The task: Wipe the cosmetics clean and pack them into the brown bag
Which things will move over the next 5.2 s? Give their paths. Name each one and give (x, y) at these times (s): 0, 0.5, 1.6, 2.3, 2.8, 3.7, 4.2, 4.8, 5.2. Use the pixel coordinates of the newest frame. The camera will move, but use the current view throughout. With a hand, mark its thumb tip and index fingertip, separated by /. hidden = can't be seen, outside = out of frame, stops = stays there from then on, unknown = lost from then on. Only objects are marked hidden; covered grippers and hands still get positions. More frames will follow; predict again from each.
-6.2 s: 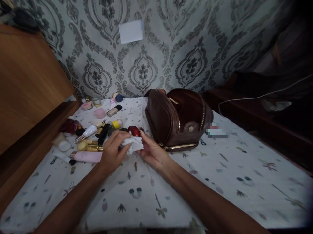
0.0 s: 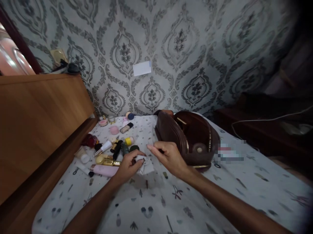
white wipe: (144, 164) (139, 157) (105, 123) (105, 119) (106, 116) (140, 167) (149, 161) (130, 157) (134, 159)
frosted jar with gold lid: (112, 120) (112, 120) (112, 120) (114, 119) (113, 117) (149, 152) (151, 157) (141, 160) (143, 158)
left hand: (144, 159)/(146, 158) (136, 152)/(138, 152) (110, 122)/(108, 120) (115, 119)/(112, 117) (116, 117)/(111, 114) (147, 156)/(139, 141) (150, 164)/(153, 153) (138, 153)/(137, 148) unknown
right hand: (147, 145)/(164, 157) (138, 141)/(140, 151) (137, 141)/(138, 151) (139, 140)/(139, 152) (140, 140)/(139, 152) (157, 144)/(149, 153) (149, 153)/(147, 155) (144, 165)/(143, 151) (143, 164)/(146, 146)

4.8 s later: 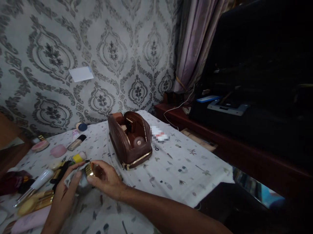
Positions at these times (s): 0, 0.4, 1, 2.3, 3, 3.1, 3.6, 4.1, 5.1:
white wipe: (72, 178) (76, 178) (83, 178) (91, 175) (85, 172) (86, 171) (90, 174) (84, 179) (85, 183)
frosted jar with gold lid: (87, 175) (89, 172) (96, 169) (96, 162) (100, 165) (101, 166) (96, 174) (89, 176) (88, 176)
right hand: (86, 180)/(87, 164) (87, 179)/(92, 156) (88, 175)/(93, 163) (98, 158)/(96, 160) (103, 152)/(94, 159) (103, 152)/(96, 158) (97, 159)/(92, 162) (94, 166)/(91, 164) (93, 166)/(90, 167)

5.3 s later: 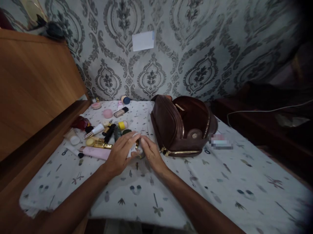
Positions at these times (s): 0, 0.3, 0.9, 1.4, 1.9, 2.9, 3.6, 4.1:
white wipe: (132, 151) (130, 153) (133, 148) (124, 143) (124, 147) (123, 143) stops
frosted jar with gold lid: (136, 149) (135, 155) (142, 139) (133, 140) (132, 147) (133, 138) stops
left hand: (138, 150)/(142, 135) (135, 150)/(141, 137) (141, 151)/(140, 132) (137, 150)/(130, 125) (134, 147)/(138, 133) (138, 147)/(134, 133) (134, 144)/(132, 128) (137, 145)/(131, 128)
right hand: (140, 138)/(133, 139) (138, 139)/(129, 142) (150, 130)/(137, 133) (142, 138)/(135, 132) (139, 142)/(133, 137) (137, 146)/(139, 129) (137, 144)/(138, 131) (137, 143)/(138, 130)

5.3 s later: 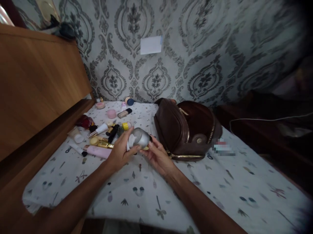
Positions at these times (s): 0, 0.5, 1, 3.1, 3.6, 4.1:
white wipe: (130, 142) (131, 146) (133, 151) (140, 157) stops
frosted jar with gold lid: (141, 138) (142, 137) (172, 122) hidden hidden (189, 123)
right hand: (148, 142)/(146, 136) (142, 148)/(148, 131) (180, 130)/(186, 108) unknown

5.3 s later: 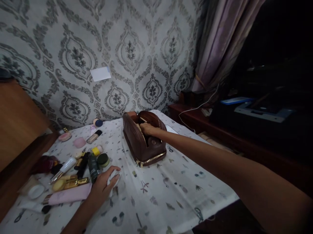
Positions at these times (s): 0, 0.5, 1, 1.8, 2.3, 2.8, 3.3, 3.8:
white wipe: (113, 179) (113, 179) (112, 177) hidden hidden hidden (101, 149) (95, 160)
round pink compact with metallic rim: (65, 136) (65, 136) (65, 136) (65, 136) (69, 134) (83, 139) (108, 146) (115, 161)
left hand: (118, 173)/(120, 173) (118, 173)/(120, 172) (118, 174)/(120, 172) (67, 136)/(62, 136) (73, 132)/(64, 136) unknown

